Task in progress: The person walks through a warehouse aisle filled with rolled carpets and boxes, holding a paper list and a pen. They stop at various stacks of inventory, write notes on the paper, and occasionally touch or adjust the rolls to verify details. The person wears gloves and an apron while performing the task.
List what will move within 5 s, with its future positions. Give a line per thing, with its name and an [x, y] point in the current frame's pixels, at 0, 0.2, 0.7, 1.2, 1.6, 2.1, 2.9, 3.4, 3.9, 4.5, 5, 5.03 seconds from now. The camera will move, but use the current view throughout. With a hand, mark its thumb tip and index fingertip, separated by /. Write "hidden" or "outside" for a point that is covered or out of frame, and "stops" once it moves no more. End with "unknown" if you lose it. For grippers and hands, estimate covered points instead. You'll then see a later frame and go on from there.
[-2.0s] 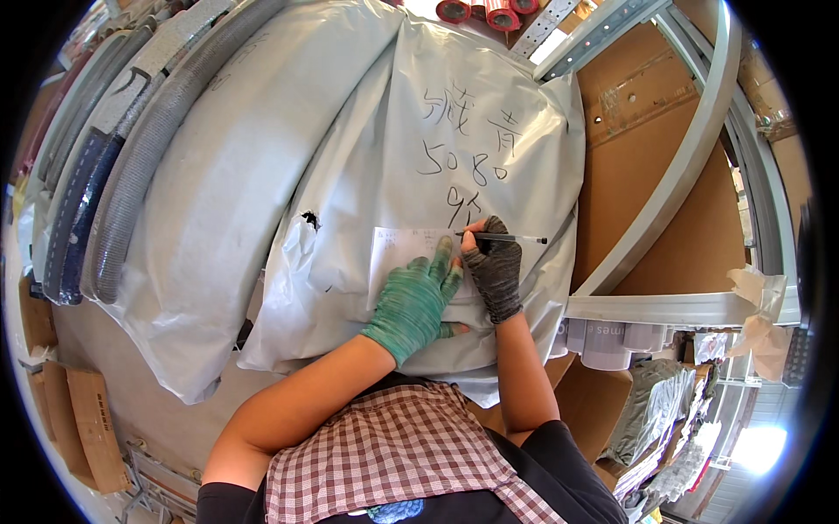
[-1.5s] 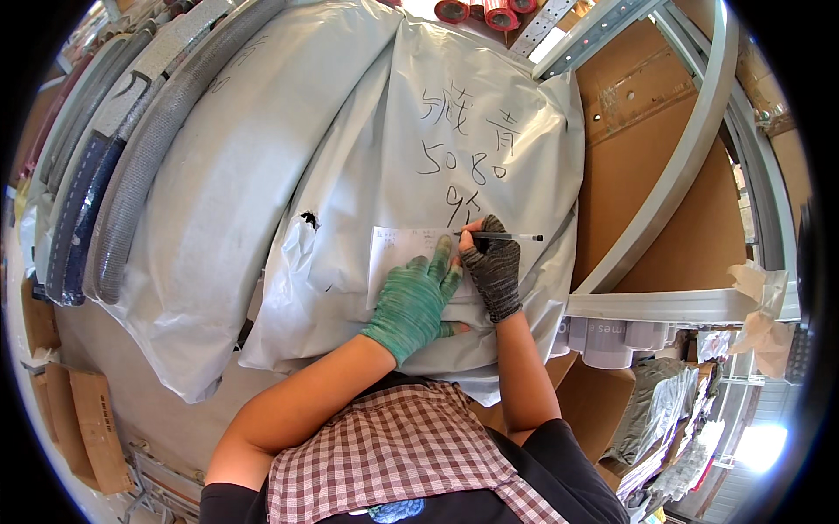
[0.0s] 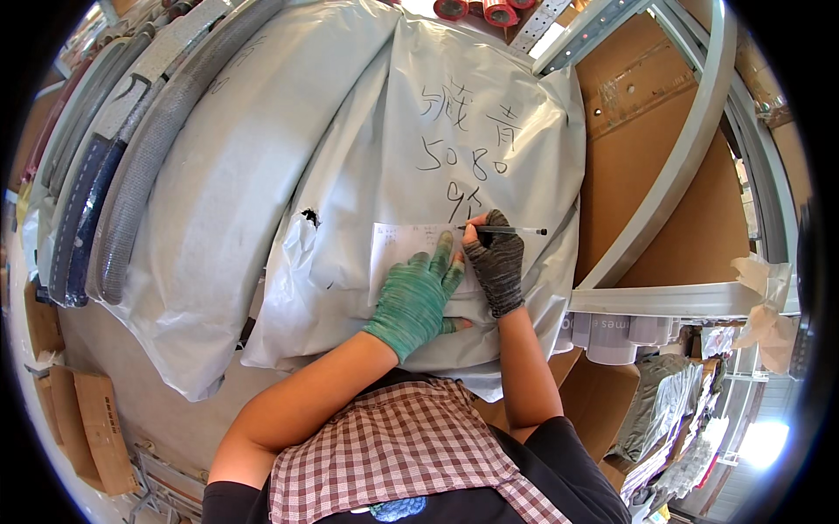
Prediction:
black pen: [503, 229] [504, 230] [508, 230] [503, 230] [506, 228] [506, 229] [506, 228] [522, 229] stops

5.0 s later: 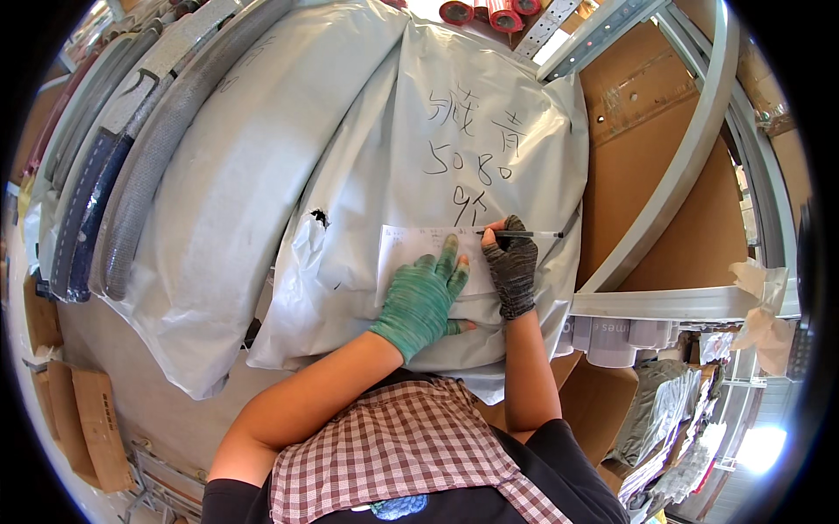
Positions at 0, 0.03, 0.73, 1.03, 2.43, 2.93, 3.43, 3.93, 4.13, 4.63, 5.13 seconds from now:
white paper list: [433, 250] [433, 250] [434, 250] [434, 249] [435, 249] [436, 248] [421, 261] [338, 439] [353, 474] [316, 475] [297, 452]
black pen: [519, 233] [519, 233] [522, 233] [527, 234] [526, 232] [505, 252] [512, 300] [379, 449] [369, 463] [331, 463] [317, 439]
left hand: [468, 326]/[462, 258] [468, 326]/[462, 258] [469, 325]/[462, 258] [466, 327]/[460, 259] [469, 325]/[461, 260] [465, 321]/[457, 261] [426, 428]/[429, 389] [327, 458]/[336, 421] [338, 482]/[354, 443] [317, 485]/[316, 467] [297, 459]/[299, 446]
right hand: [486, 232]/[492, 232] [486, 232]/[492, 232] [490, 232]/[496, 232] [493, 233]/[498, 232] [494, 229]/[498, 230] [504, 229]/[513, 223] [491, 272]/[507, 270] [356, 452]/[360, 430] [361, 470]/[356, 456] [323, 468]/[318, 451] [308, 446]/[304, 427]

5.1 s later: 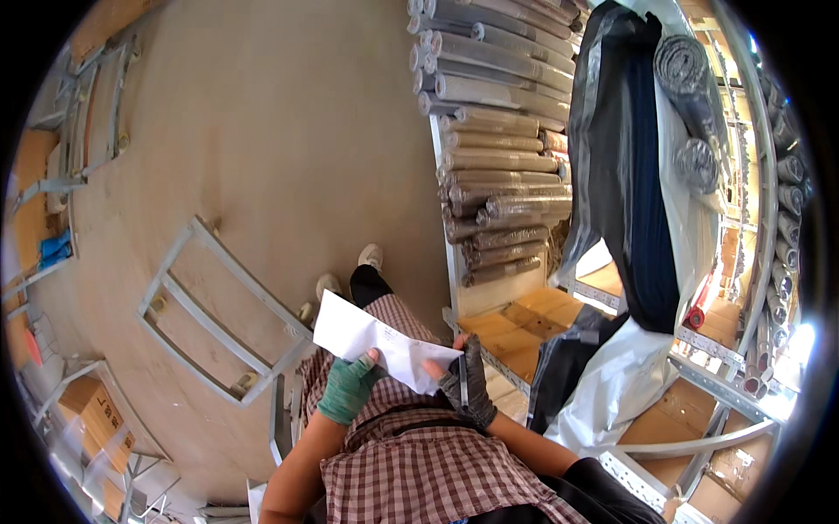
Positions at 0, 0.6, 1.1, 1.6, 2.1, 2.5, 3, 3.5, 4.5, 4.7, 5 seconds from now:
white paper list: [381, 345] [432, 184] [439, 152] [440, 165] [436, 156] [440, 168] [471, 190] [469, 187] [478, 208] [476, 199] [478, 199]
black pen: [463, 375] [487, 219] [464, 186] [443, 197] [435, 194] [437, 201] [471, 222] [483, 221] [476, 241] [487, 209] [481, 213]
left hand: [371, 350]/[370, 332] [411, 149]/[407, 152] [426, 126]/[427, 122] [419, 154]/[437, 157] [417, 167]/[431, 173] [423, 172]/[436, 179] [454, 193]/[466, 198] [450, 196]/[463, 200] stops
right hand: [427, 363]/[455, 349] [453, 210]/[466, 203] [462, 174]/[472, 179] [449, 186]/[455, 192] [442, 186]/[445, 193] [446, 193]/[449, 201] [476, 215]/[479, 224] [492, 212]/[491, 210] [493, 232]/[498, 230] [489, 199]/[484, 198] [480, 199]/[478, 204]

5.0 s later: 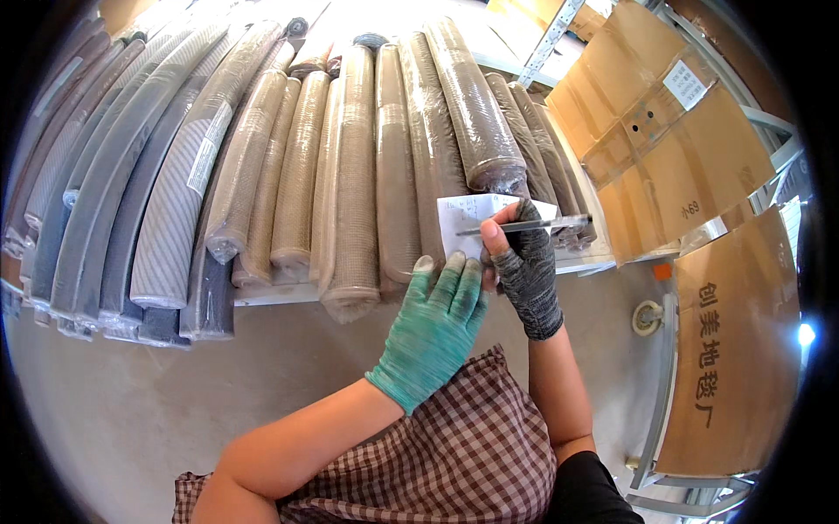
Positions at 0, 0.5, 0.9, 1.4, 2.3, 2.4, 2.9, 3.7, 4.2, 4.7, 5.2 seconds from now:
black pen: [524, 225] [527, 232] [541, 238] [532, 233] [532, 234] [528, 234] [530, 233] [543, 238] stops

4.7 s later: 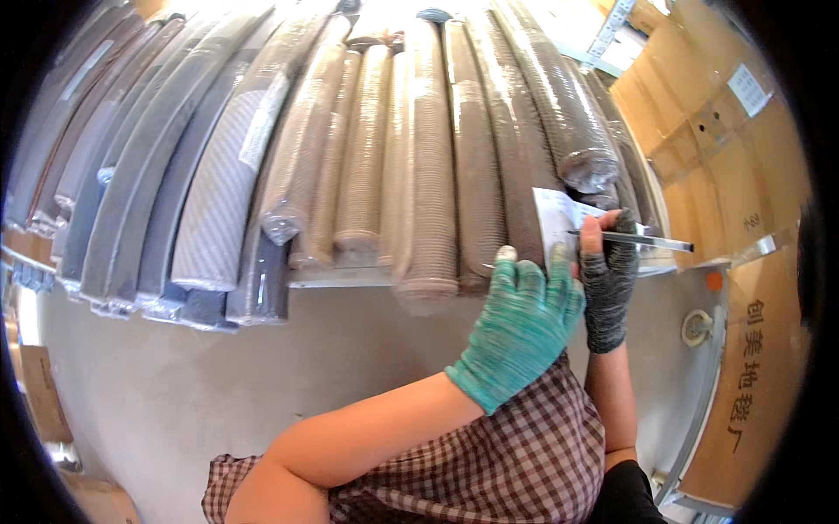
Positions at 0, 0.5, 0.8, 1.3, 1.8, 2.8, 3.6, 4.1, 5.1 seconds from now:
black pen: [632, 238] [632, 240] [633, 240] [635, 243] [622, 259] [629, 248] [630, 248] [634, 249] [636, 251]

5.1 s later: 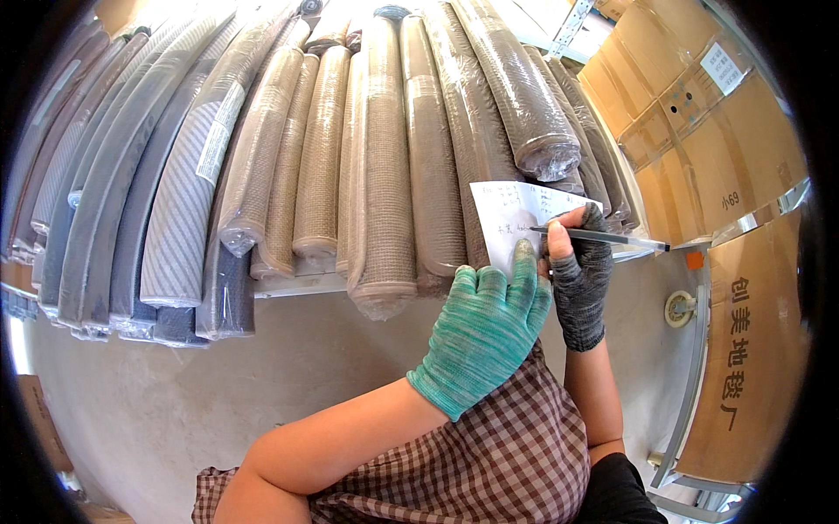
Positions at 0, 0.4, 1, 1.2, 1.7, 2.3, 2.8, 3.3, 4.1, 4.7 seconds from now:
black pen: [602, 237] [601, 244] [594, 238] [597, 239] [600, 238] [612, 260] [612, 261] [598, 263] [581, 297] [577, 289]
left hand: [517, 308]/[535, 270] [507, 309]/[523, 264] [521, 306]/[525, 284] [529, 302]/[532, 278] [527, 303]/[531, 280] [518, 309]/[529, 272] [518, 309]/[533, 260] [518, 315]/[524, 268] [351, 261]/[350, 247] [348, 227]/[348, 209]
right hand: [554, 224]/[558, 227] [560, 224]/[558, 225] [545, 225]/[550, 227] [552, 225]/[554, 231] [552, 225]/[556, 230] [581, 237]/[579, 233] [578, 233]/[577, 227] [565, 236]/[562, 227] [564, 233]/[554, 241] [560, 235]/[552, 243]

